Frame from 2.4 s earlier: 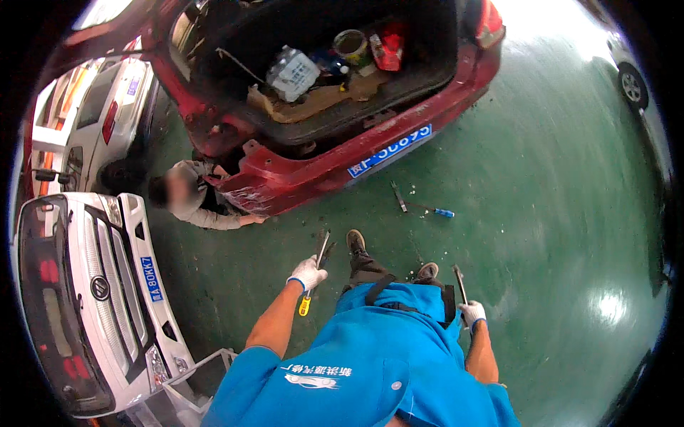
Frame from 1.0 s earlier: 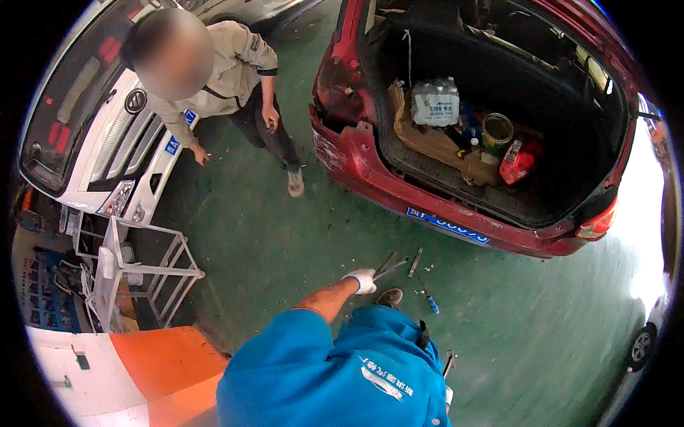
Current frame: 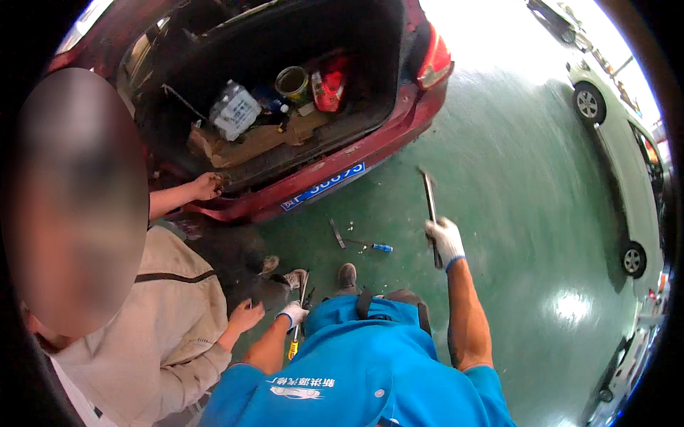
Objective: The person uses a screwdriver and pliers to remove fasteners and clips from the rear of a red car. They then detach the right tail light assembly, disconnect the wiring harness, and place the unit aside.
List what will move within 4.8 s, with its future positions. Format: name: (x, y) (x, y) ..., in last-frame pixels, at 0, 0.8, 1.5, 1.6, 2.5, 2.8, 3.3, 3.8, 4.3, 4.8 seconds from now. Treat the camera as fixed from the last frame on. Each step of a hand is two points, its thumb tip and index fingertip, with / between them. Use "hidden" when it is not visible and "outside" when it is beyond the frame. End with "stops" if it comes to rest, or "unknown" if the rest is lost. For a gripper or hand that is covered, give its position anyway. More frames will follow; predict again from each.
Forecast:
blue-handled screwdriver: (374, 246) (374, 246) (374, 246) (374, 246) (374, 246) (374, 246) (374, 246) (374, 246) (374, 246) (416, 257)
metal hammer: (432, 210) (469, 318) (479, 287) (484, 281) (506, 262) (475, 240) (452, 218) stops
yellow-handled screwdriver: (298, 326) (330, 329) hidden hidden hidden (418, 262) (414, 237) (424, 250) (430, 244) (415, 229)
blue-handled pliers: (308, 302) (342, 329) (372, 288) (382, 286) (453, 266) (425, 247) (421, 227) (430, 232) stops
dark metal rod: (303, 292) (344, 289) (386, 284) (408, 266) (464, 255) (430, 235) (423, 223) (438, 223) stops
left hand: (308, 314)/(303, 311) (343, 344)/(336, 342) (366, 304)/(353, 287) (387, 290)/(377, 276) (445, 282)/(434, 275) (423, 258)/(415, 256) (421, 235)/(421, 236) (425, 249)/(416, 246) (380, 261)/(376, 266) (419, 260)/(413, 259)
right hand: (428, 224)/(431, 232) (450, 324)/(452, 324) (454, 300)/(455, 306) (458, 297)/(459, 302) (480, 288)/(482, 292) (460, 268)/(460, 271) (427, 253)/(430, 246) (425, 274)/(423, 273) (434, 266)/(437, 259) (424, 271)/(425, 259)

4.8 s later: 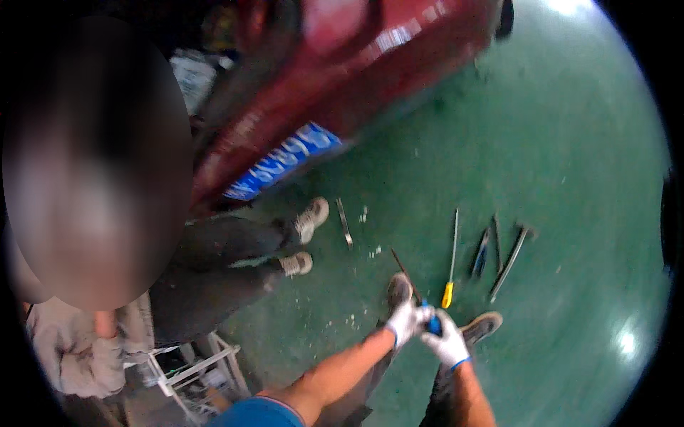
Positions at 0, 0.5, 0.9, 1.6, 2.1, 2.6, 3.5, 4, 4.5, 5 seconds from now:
blue-handled screwdriver: (423, 305) (478, 310) outside outside outside outside outside outside outside outside
left hand: (430, 310)/(427, 300) (379, 180)/(396, 171) (179, 124)/(172, 136) (219, 133)/(237, 137) outside outside outside outside outside outside
right hand: (425, 335)/(440, 311) (464, 385)/(505, 282) (555, 217)/(534, 72) (413, 70)/(438, 37) outside outside outside unknown

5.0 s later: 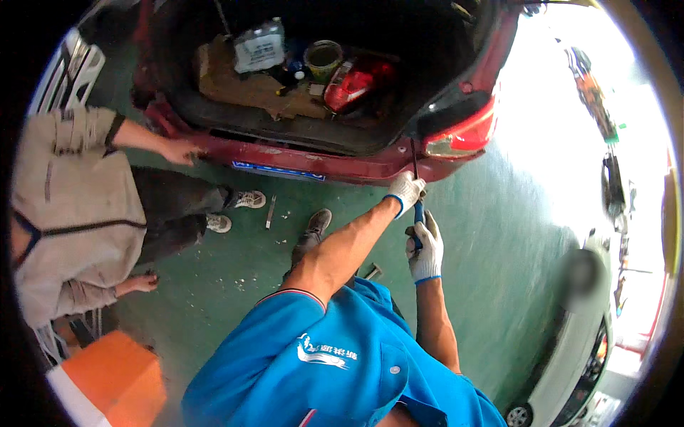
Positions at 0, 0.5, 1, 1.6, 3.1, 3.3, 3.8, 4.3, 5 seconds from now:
blue-handled screwdriver: (418, 203) (415, 198) (418, 199) (417, 199) (441, 208) (425, 202) (418, 218) (421, 196) (424, 194)
left hand: (422, 181)/(419, 186) (418, 176)/(417, 181) (422, 178)/(416, 182) (420, 181)/(415, 185) (442, 189)/(441, 192) (430, 187)/(425, 192) (414, 167)/(423, 185) (419, 160)/(426, 175) (421, 179)/(421, 180)
right hand: (421, 225)/(424, 212) (417, 219)/(422, 206) (423, 219)/(423, 207) (422, 220)/(421, 208) (449, 209)/(440, 216) (435, 206)/(426, 210) (418, 218)/(414, 224) (428, 218)/(414, 215) (415, 211)/(410, 199)

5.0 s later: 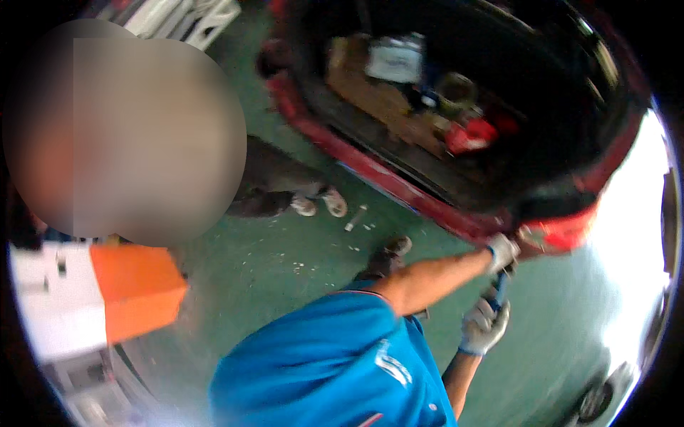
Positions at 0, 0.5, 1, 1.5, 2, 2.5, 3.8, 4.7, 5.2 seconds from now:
blue-handled screwdriver: (502, 274) (509, 276) (488, 264) (488, 274) (483, 269) (480, 279) (485, 275) stops
left hand: (507, 256)/(506, 257) (518, 261)/(512, 261) (503, 251)/(500, 256) (507, 249)/(503, 257) (501, 253)/(496, 260) (495, 277)/(483, 275) (496, 273)/(487, 271) (498, 276)/(493, 274) (500, 278)/(495, 277)
right hand: (486, 291)/(488, 276) (505, 303)/(500, 286) (479, 287)/(487, 275) (471, 295)/(489, 288) (480, 295)/(476, 285) (479, 292)/(475, 280) (482, 296)/(481, 284) (488, 303)/(479, 288) (479, 297)/(486, 289)

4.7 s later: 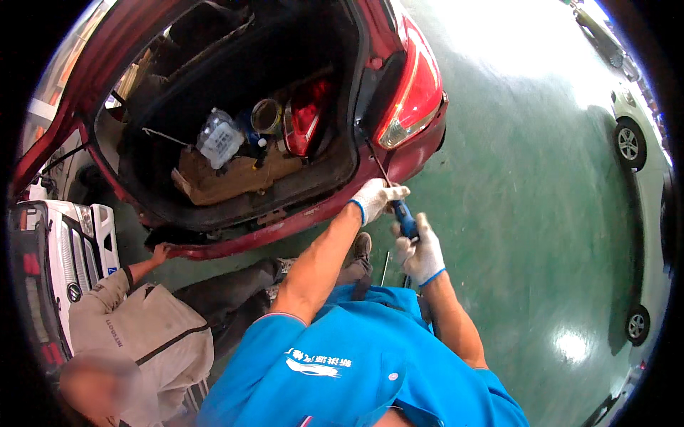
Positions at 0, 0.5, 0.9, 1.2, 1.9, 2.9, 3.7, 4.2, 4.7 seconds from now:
left hand: (405, 190)/(403, 192) (405, 189)/(404, 192) (408, 188)/(407, 192) (408, 190)/(408, 193) (411, 193)/(406, 199) (413, 198)/(407, 206) (407, 200)/(404, 204) (403, 199)/(397, 202) (405, 197)/(402, 200)
right hand: (418, 214)/(403, 213) (402, 221)/(408, 208) (413, 219)/(406, 212) (405, 222)/(407, 210) (401, 226)/(410, 211) (407, 233)/(411, 219) (400, 234)/(406, 216) (405, 227)/(401, 216) (418, 226)/(411, 217)

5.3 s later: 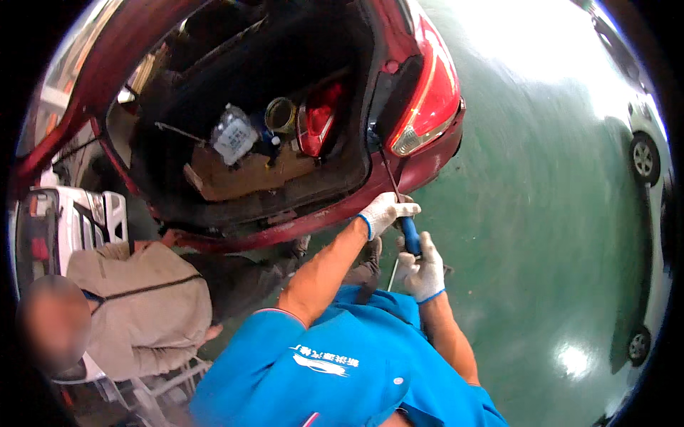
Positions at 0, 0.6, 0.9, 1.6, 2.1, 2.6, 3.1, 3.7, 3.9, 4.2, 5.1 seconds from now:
blue-handled screwdriver: (405, 217) (408, 216) (406, 218) (410, 217) (411, 218) (409, 215) (426, 239) (438, 259) (441, 266) (448, 286) (423, 202)
left hand: (417, 211)/(414, 212) (419, 211)/(414, 213) (416, 210)/(415, 210) (422, 208)/(416, 214) (418, 209)/(416, 204) (383, 148)/(388, 147) (392, 150)/(395, 151) (391, 157)/(397, 160) (372, 177)/(372, 185) (343, 160)/(338, 160) (397, 149)/(408, 158)
right hand: (418, 235)/(406, 232) (410, 246)/(418, 221) (425, 235)/(410, 234) (410, 245)/(426, 222) (416, 241)/(423, 224) (406, 248)/(423, 225) (426, 264)/(438, 248) (438, 284)/(449, 269) (443, 289)/(453, 274) (446, 307)/(457, 294) (434, 245)/(449, 225)

